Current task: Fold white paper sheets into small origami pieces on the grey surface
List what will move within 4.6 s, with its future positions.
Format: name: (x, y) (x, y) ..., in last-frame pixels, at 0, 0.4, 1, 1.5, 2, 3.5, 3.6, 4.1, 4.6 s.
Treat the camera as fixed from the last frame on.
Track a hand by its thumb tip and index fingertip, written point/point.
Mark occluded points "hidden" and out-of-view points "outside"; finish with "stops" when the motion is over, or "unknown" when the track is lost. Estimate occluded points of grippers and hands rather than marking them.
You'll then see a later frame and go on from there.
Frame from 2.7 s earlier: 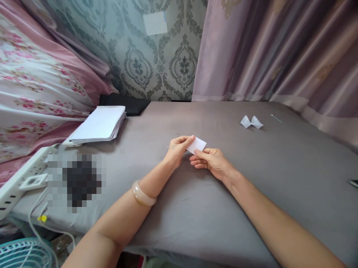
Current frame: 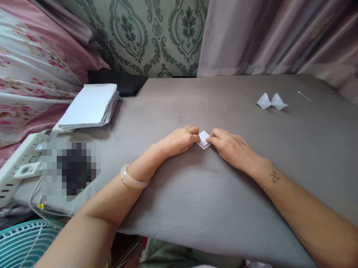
left hand: (197, 140)/(200, 143) (193, 143)/(198, 146) (180, 133)/(189, 132) (198, 138)/(195, 138) (195, 140)/(199, 140) (199, 139)/(197, 143) (198, 140)/(196, 144) (193, 148)/(197, 146) (194, 152)/(203, 148)
right hand: (213, 143)/(208, 146) (214, 145)/(208, 147) (220, 150)/(202, 143) (223, 135)/(215, 130) (215, 144)/(207, 140) (215, 142)/(211, 145) (215, 142)/(212, 146) (219, 149)/(208, 149) (212, 142)/(210, 140)

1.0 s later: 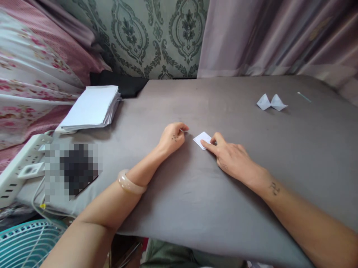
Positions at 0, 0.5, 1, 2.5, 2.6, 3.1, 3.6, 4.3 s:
left hand: (180, 134)/(189, 133) (198, 139)/(195, 139) (194, 141)/(199, 141) (199, 140)/(197, 144) (198, 141)/(196, 145) (193, 148)/(197, 147) (194, 153)/(203, 149) (199, 139)/(199, 134)
right hand: (220, 151)/(201, 144) (222, 136)/(215, 130) (214, 145)/(206, 141) (214, 143)/(211, 145) (215, 143)/(211, 147) (219, 150)/(208, 150) (211, 143)/(209, 141) (210, 139)/(212, 139)

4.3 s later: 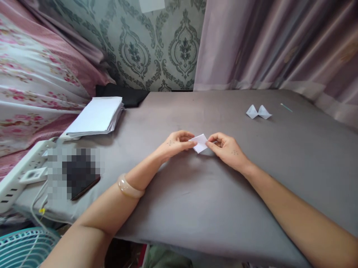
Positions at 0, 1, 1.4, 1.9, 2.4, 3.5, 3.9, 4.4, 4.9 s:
small folded white origami paper: (200, 143) (201, 140) (200, 144) (200, 142) (199, 143) (198, 143) (198, 142) (199, 142) (202, 134)
left hand: (196, 143)/(195, 139) (194, 142)/(193, 145) (193, 147)/(191, 151) (193, 143)/(193, 146) (194, 143)/(192, 147) (190, 139)/(192, 139) (192, 143)/(190, 144) (194, 142)/(191, 143) (199, 138)/(195, 140)
right hand: (205, 143)/(207, 144) (214, 142)/(207, 144) (207, 149)/(204, 149) (207, 143)/(205, 147) (205, 144)/(208, 148) (198, 152)/(196, 145) (197, 152)/(195, 145) (199, 148)/(198, 149) (201, 139)/(208, 128)

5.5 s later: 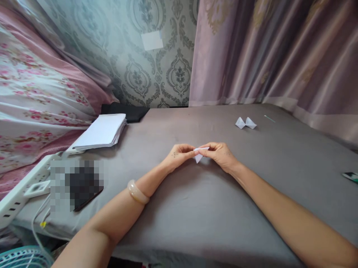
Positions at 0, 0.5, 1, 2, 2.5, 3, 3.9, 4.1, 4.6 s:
small folded white origami paper: (199, 154) (195, 145) (197, 145) (199, 152) (198, 155) (197, 149) (200, 149) (197, 146) (195, 150)
left hand: (200, 152)/(199, 152) (193, 145)/(192, 146) (196, 147)/(195, 147) (197, 151)/(197, 151) (200, 155)/(199, 158) (198, 151)/(194, 143) (203, 153)/(199, 146) (197, 146)/(196, 147) (195, 145)/(194, 149)
right hand: (198, 151)/(198, 150) (201, 143)/(201, 145) (199, 145)/(201, 146) (203, 147)/(201, 154) (199, 153)/(201, 158) (198, 148)/(201, 148) (203, 142)/(202, 144) (201, 143)/(201, 145) (193, 151)/(198, 157)

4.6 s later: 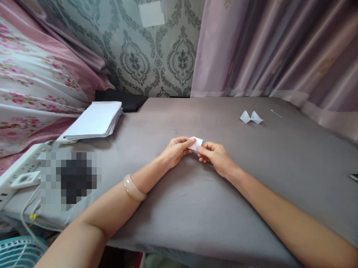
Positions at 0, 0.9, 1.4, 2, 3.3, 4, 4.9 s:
small folded white origami paper: (196, 144) (198, 150) stops
left hand: (197, 139)/(195, 143) (193, 148)/(196, 148) (199, 155)/(199, 155) (199, 152)/(199, 156) (198, 149)/(194, 153) (197, 150)/(194, 153) (197, 151)/(195, 150)
right hand: (195, 146)/(200, 152) (202, 148)/(200, 148) (207, 151)/(200, 152) (203, 154)/(201, 154) (201, 149)/(207, 154) (203, 149)/(208, 154) (203, 149)/(205, 149)

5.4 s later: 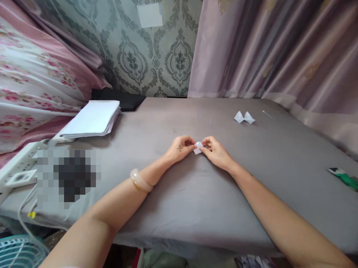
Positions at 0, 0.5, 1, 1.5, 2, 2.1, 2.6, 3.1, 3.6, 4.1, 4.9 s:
small folded white origami paper: (198, 147) (196, 147) (203, 142) (203, 138) (199, 142) (198, 142) (197, 147) (196, 146) (196, 146) (200, 143) (201, 143)
left hand: (199, 146)/(196, 145) (200, 141)/(194, 144) (203, 141)/(199, 141) (202, 142)/(198, 143) (196, 144)/(196, 147) (195, 144)/(193, 148) (196, 150)/(192, 153) (194, 146)/(194, 150) (195, 146)/(194, 147) (199, 144)/(196, 144) (199, 134)/(198, 149)
right hand: (200, 146)/(202, 144) (196, 148)/(198, 146) (198, 145)/(201, 148) (201, 141)/(199, 140) (205, 144)/(203, 146) (203, 144)/(203, 148) (199, 152)/(198, 153) (199, 145)/(199, 149) (198, 145)/(200, 146) (200, 143)/(205, 141) (202, 139)/(204, 150)

